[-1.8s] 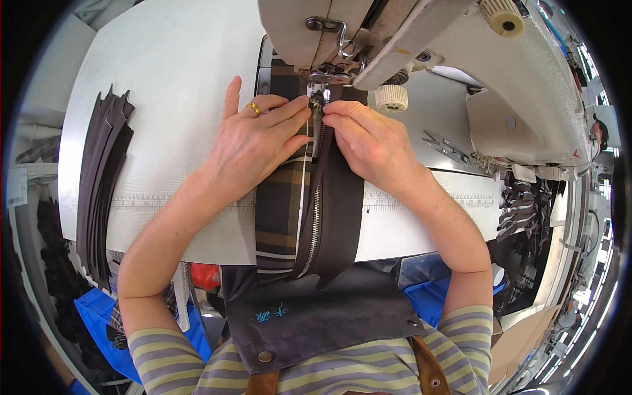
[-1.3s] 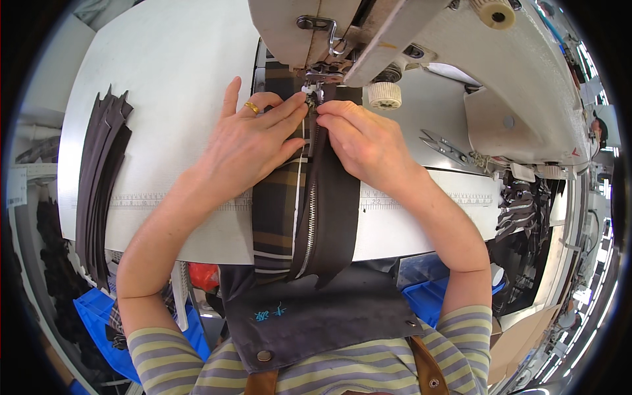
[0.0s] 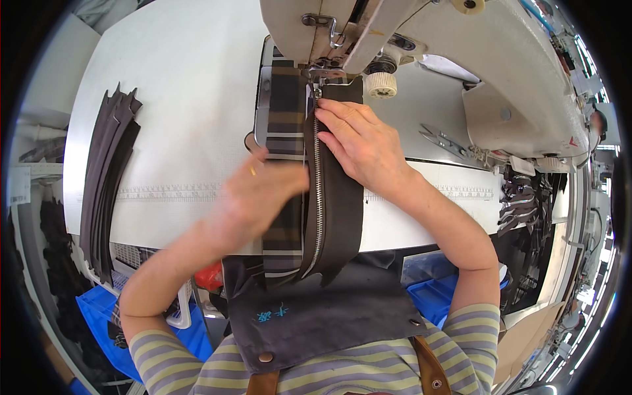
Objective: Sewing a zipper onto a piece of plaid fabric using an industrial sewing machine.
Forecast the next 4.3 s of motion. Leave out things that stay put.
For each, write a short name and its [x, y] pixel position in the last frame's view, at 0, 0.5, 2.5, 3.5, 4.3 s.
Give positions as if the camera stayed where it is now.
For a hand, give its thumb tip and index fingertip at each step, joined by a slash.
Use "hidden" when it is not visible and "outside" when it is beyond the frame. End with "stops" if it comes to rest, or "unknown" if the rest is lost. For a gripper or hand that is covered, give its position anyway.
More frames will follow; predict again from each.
plaid fabric panel: [285, 153] [285, 179] [300, 169] [286, 177] [291, 245]
dark brown fabric strip: hidden hidden [102, 148] [243, 219] [272, 185]
left hand: [284, 200]/[300, 183] [295, 135]/[298, 120] [124, 169]/[127, 165] [234, 204]/[253, 178] [280, 124]/[303, 105]
right hand: [322, 136]/[322, 113] [322, 133]/[319, 112] [328, 138]/[321, 111] [313, 149]/[317, 114] [312, 155]/[321, 118]

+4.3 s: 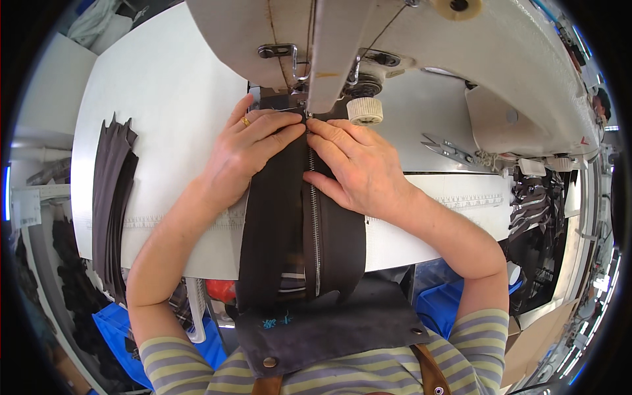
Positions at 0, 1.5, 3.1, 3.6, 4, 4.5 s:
dark brown fabric strip: [344, 222] [344, 210] [341, 196] stops
left hand: [275, 147]/[296, 125] [276, 143]/[303, 125] [257, 139]/[302, 114] stops
right hand: [310, 175]/[316, 138] [320, 162]/[326, 128] unknown

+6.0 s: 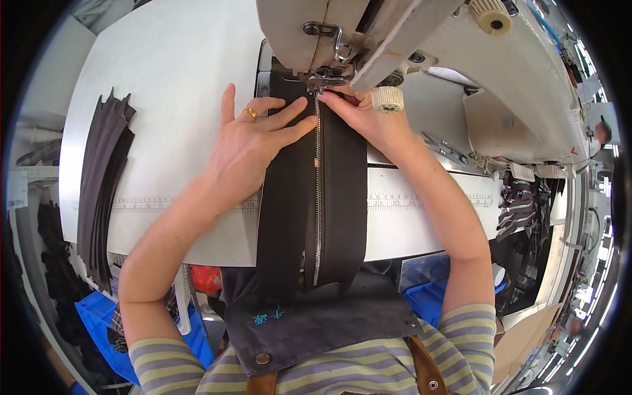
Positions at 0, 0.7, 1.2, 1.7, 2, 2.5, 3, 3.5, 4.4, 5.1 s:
plaid fabric panel: [302, 269] [304, 266] [304, 264] [303, 253] [303, 246] [301, 252] hidden hidden hidden [311, 245]
dark metal-toothed zipper: [319, 188] [319, 183] [319, 183] [321, 188] [322, 187] [318, 191] [318, 193] [319, 187] [319, 178] [318, 136]
dark brown fabric strip: [346, 188] [347, 184] [345, 188] [348, 190] [349, 170] [345, 175] [344, 177] [345, 177] [345, 173] [345, 137]
dark brown fabric strip: [286, 193] [284, 188] [283, 188] [290, 174] [276, 177] [277, 180] [291, 186] [292, 181] [293, 193] [292, 175]
left hand: [259, 147]/[311, 119] [274, 132]/[310, 104] [260, 123]/[308, 106] [289, 222]/[306, 221] [260, 230]/[296, 219] [251, 239]/[301, 234] [284, 238]/[304, 217] [274, 239]/[300, 219] [308, 160]/[310, 114] [305, 158]/[310, 114]
right hand: [323, 98]/[324, 83] [343, 103]/[340, 90] [350, 118]/[324, 91] [359, 162]/[349, 146] [348, 237]/[328, 215] [330, 248]/[320, 224] [326, 270]/[316, 246] [327, 266]/[315, 238] [327, 267]/[315, 236] [342, 231]/[316, 210]

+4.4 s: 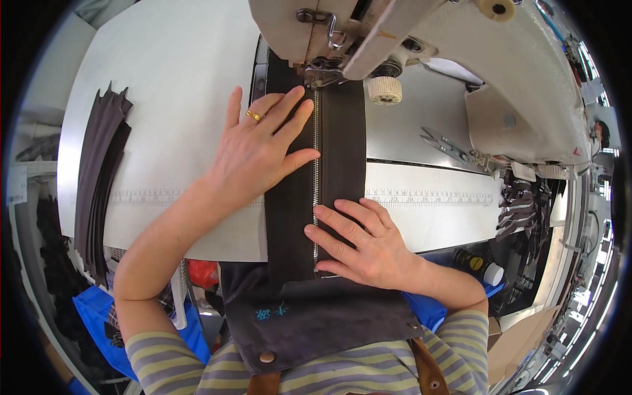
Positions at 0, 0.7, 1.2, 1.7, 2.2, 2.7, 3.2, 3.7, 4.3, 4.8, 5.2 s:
plaid fabric panel: hidden [307, 240] [313, 213] [315, 175] [313, 166] [311, 165] [249, 143] [286, 161] [290, 168] [310, 161] [308, 160]
dark metal-toothed zipper: [316, 173] [316, 130] [317, 110] [317, 95] hidden hidden hidden hidden hidden hidden hidden
dark brown fabric strip: [344, 168] [344, 131] [344, 110] hidden hidden hidden [347, 96] [347, 96] [347, 96] hidden hidden
dark brown fabric strip: [289, 188] [289, 169] [287, 90] [283, 72] [284, 66] [289, 65] hidden hidden hidden hidden hidden
left hand: [306, 154]/[308, 107] [303, 152]/[308, 107] [298, 139]/[301, 111] [295, 124]/[304, 96] [293, 104]/[298, 90] [303, 95]/[304, 84] [298, 89]/[303, 86] [300, 90]/[302, 84] [296, 97]/[303, 90] [280, 108]/[302, 97] [290, 99]/[299, 94]
right hand: [323, 264]/[311, 231] [339, 227]/[312, 205] [339, 176]/[316, 155] [338, 123]/[318, 107] [326, 105]/[329, 96] [326, 92]/[332, 91] [282, 134]/[283, 120] [304, 172]/[301, 139] [314, 161]/[303, 126] [345, 126]/[320, 104] [342, 121]/[315, 102]

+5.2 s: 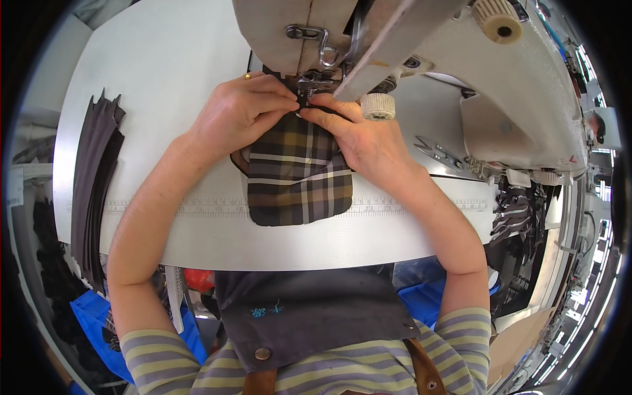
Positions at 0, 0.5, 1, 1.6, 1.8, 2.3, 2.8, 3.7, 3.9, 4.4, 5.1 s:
plaid fabric panel: [300, 170] [300, 160] [311, 156] [298, 158] [297, 160] [298, 155] [307, 147] [222, 186] [223, 188] [219, 188] [126, 359]
dark metal-toothed zipper: hidden hidden hidden hidden hidden hidden hidden [207, 174] [210, 179] [215, 186] [122, 363]
dark brown fabric strip: hidden hidden hidden hidden hidden hidden hidden [232, 160] [236, 165] [238, 166] [122, 351]
dark brown fabric strip: hidden hidden hidden hidden hidden hidden hidden [186, 193] [188, 195] [196, 205] [127, 371]
metal thread snips: [440, 155] [440, 155] [440, 155] [440, 155] [440, 155] [440, 155] [439, 141] [293, 236] [312, 214] hidden hidden
left hand: [282, 108]/[291, 103] [273, 102]/[291, 97] [272, 100]/[293, 97] [270, 100]/[289, 96] [267, 99]/[285, 95] [268, 102]/[284, 96] [271, 95]/[282, 87] [253, 274]/[252, 273] [256, 280]/[257, 278] [121, 204]/[132, 179] [110, 368]/[107, 361]
right hand: [334, 130]/[307, 111] [337, 117]/[315, 102] [607, 146]/[609, 142] [584, 158]/[576, 150] [578, 173]/[568, 155] [580, 187]/[577, 181] [442, 148]/[443, 133] [317, 221]/[317, 212] [326, 204]/[333, 191] [335, 193]/[317, 157] [326, 179]/[310, 148]

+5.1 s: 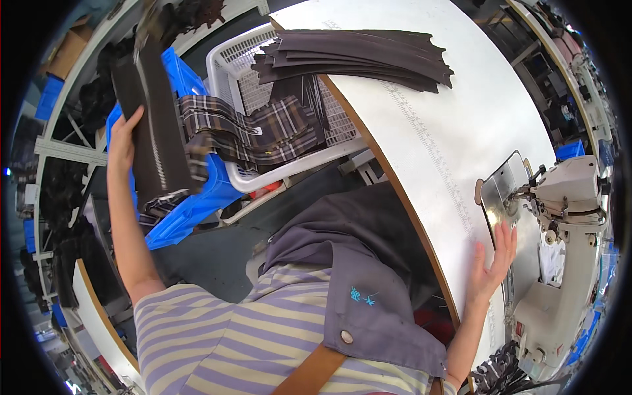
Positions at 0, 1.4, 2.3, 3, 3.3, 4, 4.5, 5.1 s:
plaid fabric panel: [247, 128] [492, 190] [437, 199] [461, 229] [463, 230] [453, 224] [456, 210] [490, 251]
dark metal-toothed zipper: hidden hidden hidden hidden hidden hidden [470, 384] [496, 324]
right hand: [479, 244]/[497, 225] [525, 202]/[525, 182] [466, 240]/[475, 225] [502, 240]/[509, 228] [511, 233]/[513, 233] [518, 244]/[519, 243] outside/[477, 389] [490, 334]/[498, 330]

